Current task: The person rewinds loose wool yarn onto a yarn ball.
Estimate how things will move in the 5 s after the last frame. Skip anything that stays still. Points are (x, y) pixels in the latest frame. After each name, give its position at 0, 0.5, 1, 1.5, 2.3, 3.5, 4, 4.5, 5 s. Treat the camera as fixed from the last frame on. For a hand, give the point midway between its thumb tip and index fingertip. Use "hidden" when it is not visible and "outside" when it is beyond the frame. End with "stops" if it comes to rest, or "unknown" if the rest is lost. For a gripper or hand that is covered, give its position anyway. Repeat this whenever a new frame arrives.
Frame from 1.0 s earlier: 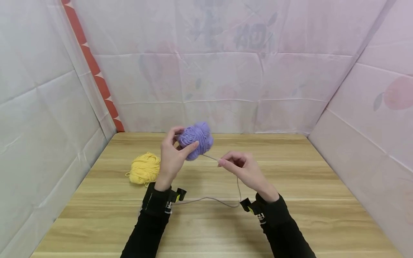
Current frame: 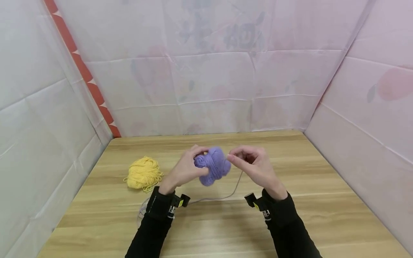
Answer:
purple yarn ball: (212, 166) (222, 178) (214, 162) (200, 139) (191, 138) (213, 171) (207, 159) (190, 137) (194, 146)
left hand: (216, 162) (223, 175) (212, 162) (198, 145) (192, 142) (211, 172) (204, 161) (188, 142) (196, 149)
right hand: (236, 160) (236, 156) (227, 163) (219, 164) (233, 162) (225, 161) (224, 167) (217, 168) (234, 163)

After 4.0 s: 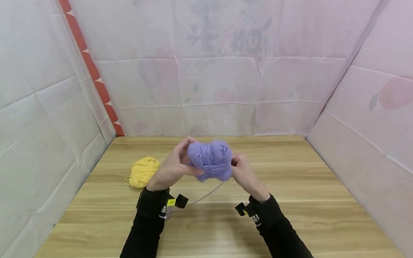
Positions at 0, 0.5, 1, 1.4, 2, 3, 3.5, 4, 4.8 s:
purple yarn ball: (211, 160) (195, 137) (198, 147) (213, 167) (219, 172) (200, 143) (215, 162) (220, 176) (203, 143)
left hand: (208, 161) (193, 143) (200, 150) (214, 169) (216, 172) (201, 147) (215, 166) (219, 176) (201, 147)
right hand: (228, 169) (221, 170) (238, 165) (245, 158) (230, 163) (227, 169) (242, 158) (234, 161) (221, 171)

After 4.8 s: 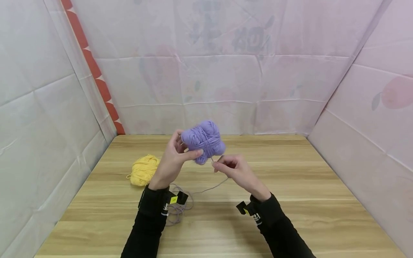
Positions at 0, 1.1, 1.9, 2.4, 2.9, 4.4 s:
purple yarn ball: (204, 141) (219, 170) (211, 155) (200, 137) (210, 155) (203, 139)
left hand: (202, 145) (219, 172) (208, 156) (198, 141) (212, 156) (200, 143)
right hand: (222, 170) (243, 159) (229, 166) (222, 171) (238, 165) (226, 169)

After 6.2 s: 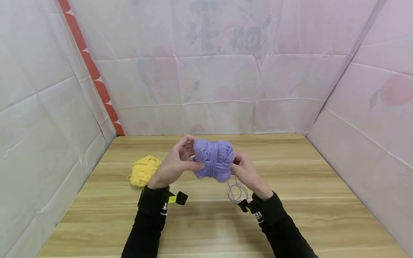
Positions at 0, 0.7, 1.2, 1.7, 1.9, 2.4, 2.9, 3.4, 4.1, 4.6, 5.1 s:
purple yarn ball: (214, 159) (204, 141) (211, 155) (219, 178) (216, 172) (205, 145) (202, 145) (211, 161) (216, 171) (203, 143) (204, 148)
left hand: (207, 156) (201, 141) (212, 157) (217, 175) (212, 169) (201, 148) (203, 148) (213, 163) (212, 169) (198, 146) (203, 151)
right hand: (229, 165) (219, 172) (233, 163) (233, 158) (228, 165) (221, 171) (226, 168) (235, 160) (226, 165) (223, 167) (234, 166)

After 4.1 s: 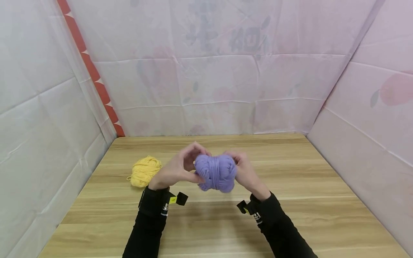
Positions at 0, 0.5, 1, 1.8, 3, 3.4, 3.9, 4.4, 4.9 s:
purple yarn ball: (216, 172) (202, 144) (204, 149) (217, 179) (187, 134) (164, 130) (176, 133) (201, 143) (204, 151)
left hand: (212, 170) (197, 147) (203, 152) (213, 176) (185, 140) (163, 136) (174, 139) (198, 147) (204, 153)
right hand: (226, 166) (223, 168) (233, 167) (228, 166) (238, 176) (262, 179) (251, 175) (210, 172) (232, 170)

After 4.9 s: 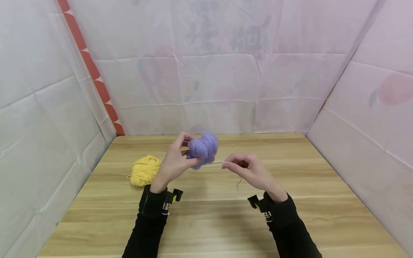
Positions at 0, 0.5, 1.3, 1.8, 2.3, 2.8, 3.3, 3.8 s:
purple yarn ball: (203, 150) (216, 169) (216, 166) (205, 145) (206, 145) (212, 154) (221, 150) (263, 149)
left hand: (204, 152) (217, 171) (211, 165) (200, 147) (203, 148) (211, 154) (214, 149) (193, 146)
right hand: (231, 169) (240, 161) (231, 167) (221, 169) (225, 167) (232, 156) (231, 145) (276, 144)

